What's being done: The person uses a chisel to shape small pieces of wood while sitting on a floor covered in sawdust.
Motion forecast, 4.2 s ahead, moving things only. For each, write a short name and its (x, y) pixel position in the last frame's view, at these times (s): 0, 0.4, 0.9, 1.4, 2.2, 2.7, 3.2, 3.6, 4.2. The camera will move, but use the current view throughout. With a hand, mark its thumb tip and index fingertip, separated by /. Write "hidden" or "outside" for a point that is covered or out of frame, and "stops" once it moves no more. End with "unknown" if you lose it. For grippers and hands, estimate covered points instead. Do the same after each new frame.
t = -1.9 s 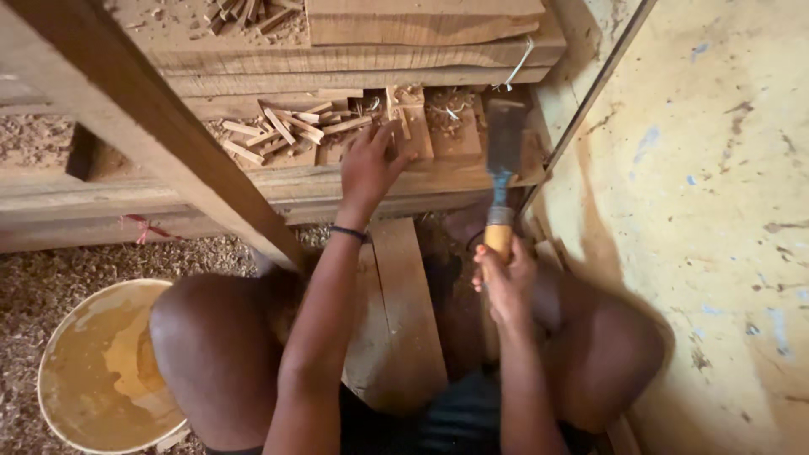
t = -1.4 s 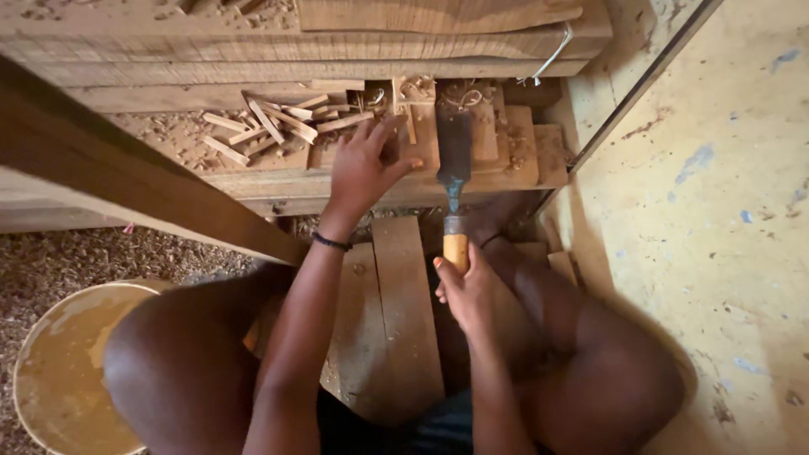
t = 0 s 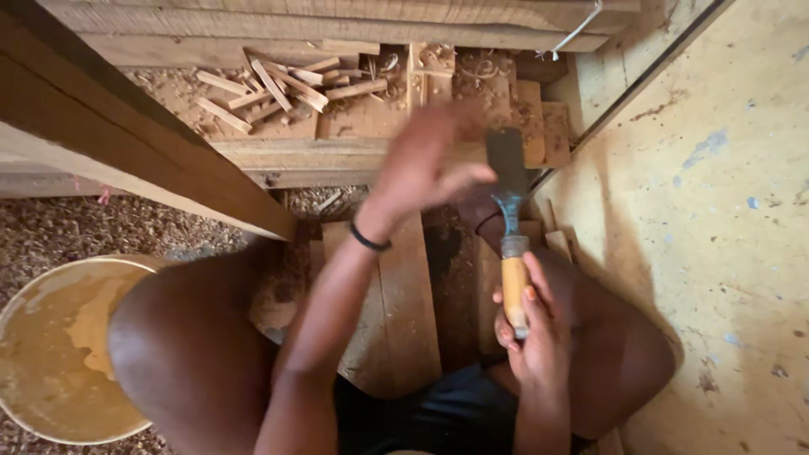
wide chisel with wooden handle: (511, 230) (468, 238) (465, 229) (458, 219) (461, 182) (494, 186) (476, 203) (477, 209) (503, 216)
left hand: (492, 180)/(490, 122) (531, 230)/(496, 217) (523, 216)/(474, 205) (521, 200)/(481, 193) (522, 162)/(488, 157) (476, 157)/(465, 138) (434, 124)/(422, 100) (430, 125)/(417, 99) (490, 165)/(477, 122)
right hand: (532, 290)/(527, 254) (498, 295)/(488, 260) (494, 287)/(481, 253) (481, 276)/(471, 243) (480, 233)/(469, 205) (513, 245)/(503, 211) (484, 258)/(483, 230) (479, 266)/(480, 238) (537, 271)/(516, 244)

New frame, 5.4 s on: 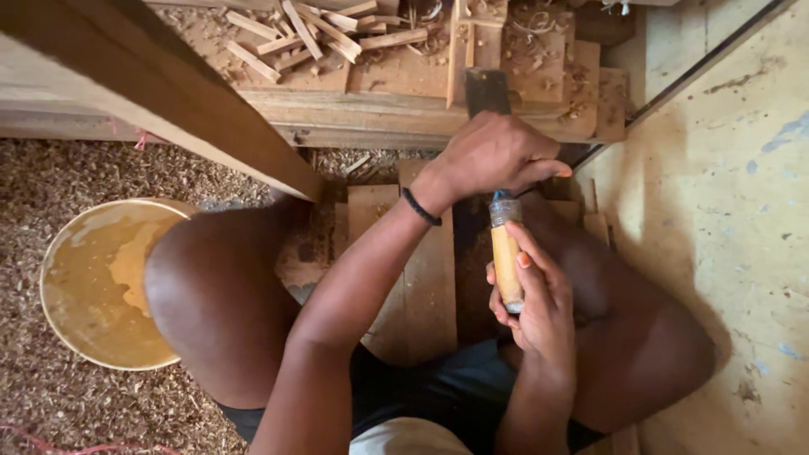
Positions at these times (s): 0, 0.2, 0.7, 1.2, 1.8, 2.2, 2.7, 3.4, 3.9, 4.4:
wide chisel with wooden handle: (501, 192) (497, 187) (493, 160) (482, 143) (582, 171) (556, 164) stops
small thin wooden stick: (470, 47) (470, 47) (470, 47) (470, 47) (470, 47) (443, 27) hidden hidden hidden hidden
left hand: (566, 174)/(529, 164) (562, 167)/(524, 155) (554, 141)/(535, 136) (543, 120)/(533, 106) (481, 68)/(433, 26) (423, 53)/(414, 51) outside (284, 34)/(258, 6) (351, 70)/(329, 71) (364, 65)/(351, 64)
right hand: (525, 255)/(509, 225) (518, 247)/(501, 217) (509, 215)/(494, 188) (495, 198)/(481, 174) (560, 218)/(585, 187) (546, 215)/(557, 187) (546, 212)/(556, 187) (525, 212)/(560, 180) stops

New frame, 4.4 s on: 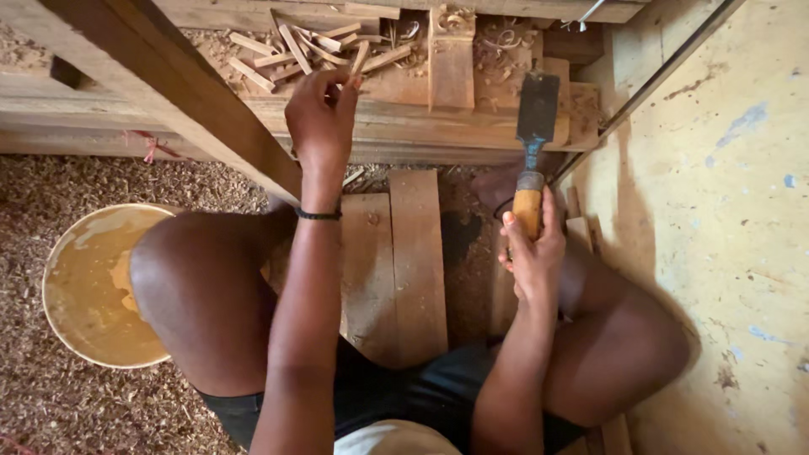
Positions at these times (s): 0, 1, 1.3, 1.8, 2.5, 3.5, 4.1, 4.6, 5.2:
wide chisel with wooden handle: (531, 167) (531, 166) (528, 166) (525, 166) (525, 166) (508, 179) stops
small thin wooden stick: (359, 59) (336, 73) (336, 73) (334, 71) (385, 60) (449, 80) (450, 77) (450, 70) (451, 62)
left hand: (353, 81)/(342, 81) (297, 27)/(266, 8) (308, 31)/(278, 16) (358, 75)/(317, 78) (368, 79)/(354, 78) (443, 57)/(443, 56) (454, 103)/(441, 55) (450, 89)/(454, 67) (453, 86)/(449, 36)
right hand: (504, 215)/(539, 186) (503, 216)/(544, 187) (497, 214)/(537, 184) (493, 214)/(536, 182) (493, 214)/(535, 182) (487, 236)/(524, 198) (482, 234)/(519, 195) (476, 236)/(517, 197) (487, 237)/(520, 199)

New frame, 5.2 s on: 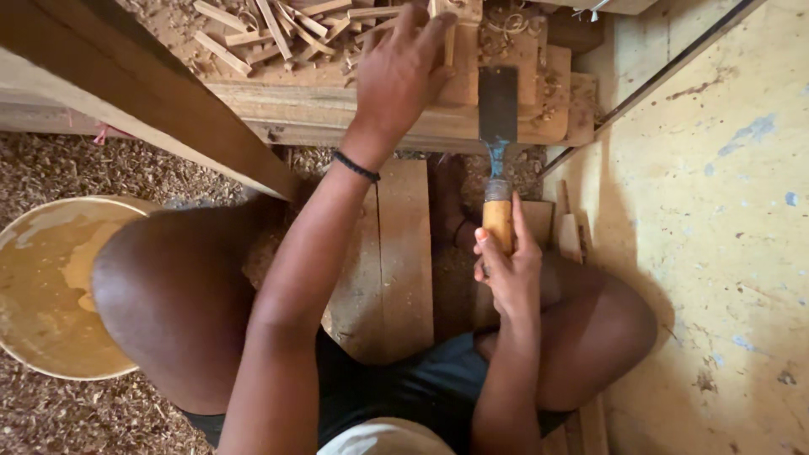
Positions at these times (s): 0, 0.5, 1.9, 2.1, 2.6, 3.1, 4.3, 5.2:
wide chisel with wooden handle: (497, 173) (533, 210) (479, 194) (476, 194) (481, 146) (571, 153) (531, 199) (490, 196)
left hand: (449, 72)/(448, 16) (527, 155)/(529, 59) (543, 167)/(508, 165) (538, 171)/(505, 165) (543, 114)/(521, 104) (530, 130)/(517, 109) (531, 128)/(510, 55) (548, 173)/(510, 169)
right hand: (479, 234)/(512, 195) (521, 269)/(546, 236) (500, 259)/(502, 223) (489, 259)/(496, 221) (493, 202)/(498, 168) (579, 227)/(584, 187) (545, 261)/(548, 228) (518, 257)/(516, 222)

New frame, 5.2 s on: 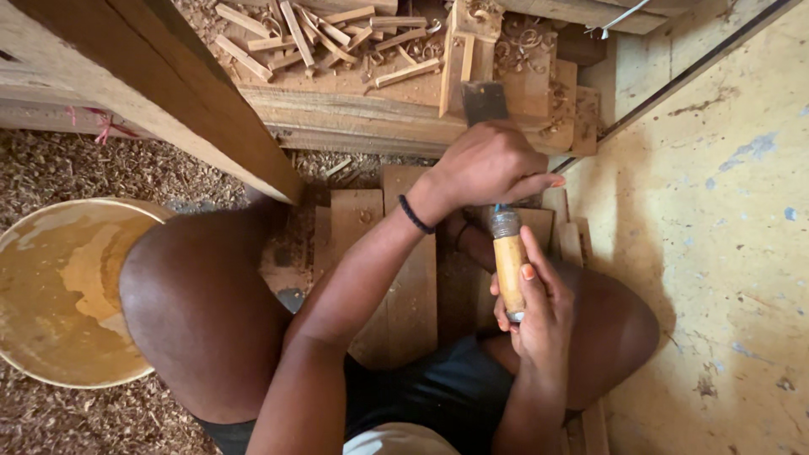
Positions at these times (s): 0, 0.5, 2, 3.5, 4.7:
wide chisel with wooden handle: (501, 205) (489, 204) (491, 172) (500, 160) (505, 192)
left hand: (559, 184)/(520, 178) (548, 175)/(514, 176) (543, 139)/(522, 136) (552, 128)/(544, 113) (460, 81)/(449, 61)
right hand: (528, 265)/(524, 230) (504, 268)/(507, 231) (498, 232)/(504, 192) (524, 220)/(519, 188) (490, 253)/(514, 218)

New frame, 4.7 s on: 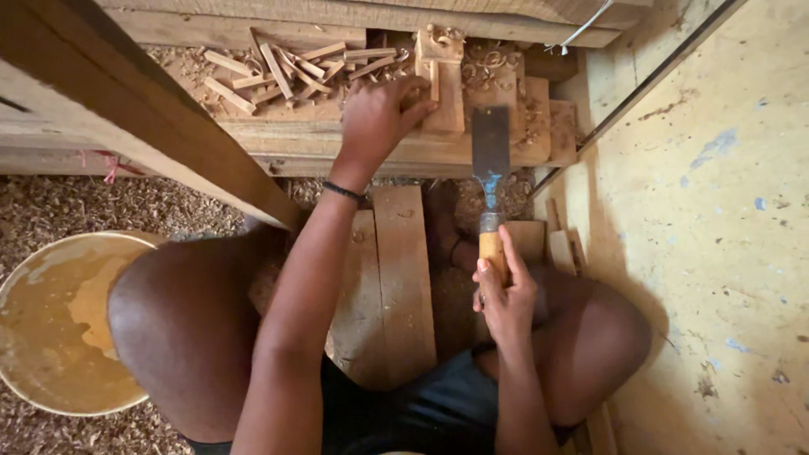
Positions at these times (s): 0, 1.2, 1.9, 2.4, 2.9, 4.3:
wide chisel with wooden handle: (490, 205) (482, 209) (483, 210) (487, 213) (519, 206) (476, 213)
left hand: (437, 103)/(425, 86) (448, 84)/(423, 95) (449, 86)/(420, 95) (441, 100)/(415, 98) (463, 117)/(418, 63) (536, 204)/(497, 197)
right hand: (480, 265)/(502, 229) (477, 270)/(492, 233) (480, 271)/(496, 234) (488, 271)/(502, 235) (527, 266)/(539, 231) (506, 272)/(499, 239)

